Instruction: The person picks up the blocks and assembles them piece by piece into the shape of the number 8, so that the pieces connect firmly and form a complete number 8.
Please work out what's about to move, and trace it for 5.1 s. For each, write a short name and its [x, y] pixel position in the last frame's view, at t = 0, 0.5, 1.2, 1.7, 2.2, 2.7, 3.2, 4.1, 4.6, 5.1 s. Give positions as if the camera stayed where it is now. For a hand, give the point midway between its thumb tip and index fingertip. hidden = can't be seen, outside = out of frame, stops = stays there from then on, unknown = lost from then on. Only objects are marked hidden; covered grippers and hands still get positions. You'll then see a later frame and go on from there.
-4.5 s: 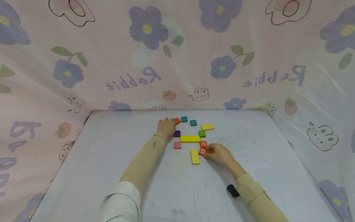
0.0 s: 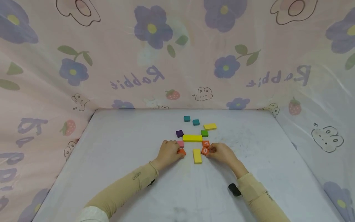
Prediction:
left hand: [183, 155] [183, 155] [184, 150] [180, 138] [179, 138] [179, 138] [180, 143] [182, 154] stops

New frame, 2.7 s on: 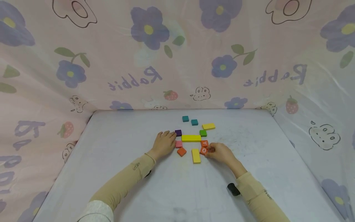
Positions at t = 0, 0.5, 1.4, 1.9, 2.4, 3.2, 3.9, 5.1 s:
left hand: [177, 138] [179, 143] [181, 154] [181, 154] [181, 152] [179, 151] stops
right hand: [208, 154] [208, 154] [208, 154] [208, 155] [208, 155] [208, 153] [197, 157] [195, 157]

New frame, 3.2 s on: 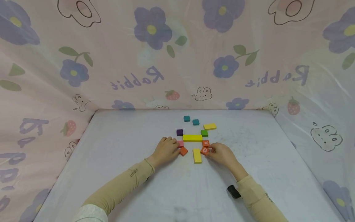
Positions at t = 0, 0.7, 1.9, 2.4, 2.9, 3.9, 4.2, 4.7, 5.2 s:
short yellow rectangular block: [210, 126] [210, 126] [210, 126] [210, 126] [210, 126] [210, 126] [208, 126] [207, 127] [203, 124]
right hand: [209, 153] [198, 157] [196, 157] [196, 158] [194, 157] [206, 134] [209, 130] [206, 130] [201, 124]

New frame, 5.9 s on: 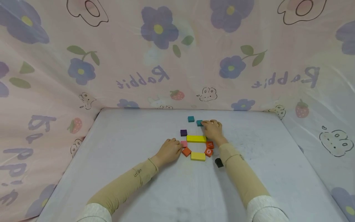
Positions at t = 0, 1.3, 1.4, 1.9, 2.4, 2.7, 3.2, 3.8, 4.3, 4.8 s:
teal square block: [200, 123] [205, 128] stops
left hand: [184, 150] [184, 149] [184, 149] [185, 147] [188, 132] [191, 127] [194, 122] [194, 123] [193, 124] [190, 121]
right hand: [206, 125] [212, 130] stops

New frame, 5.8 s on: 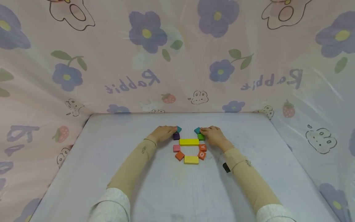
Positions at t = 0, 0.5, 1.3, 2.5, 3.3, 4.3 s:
short yellow rectangular block: hidden hidden hidden hidden [207, 130] [200, 123]
right hand: [206, 134] [206, 134] [205, 134] [206, 134] [211, 131] [205, 126]

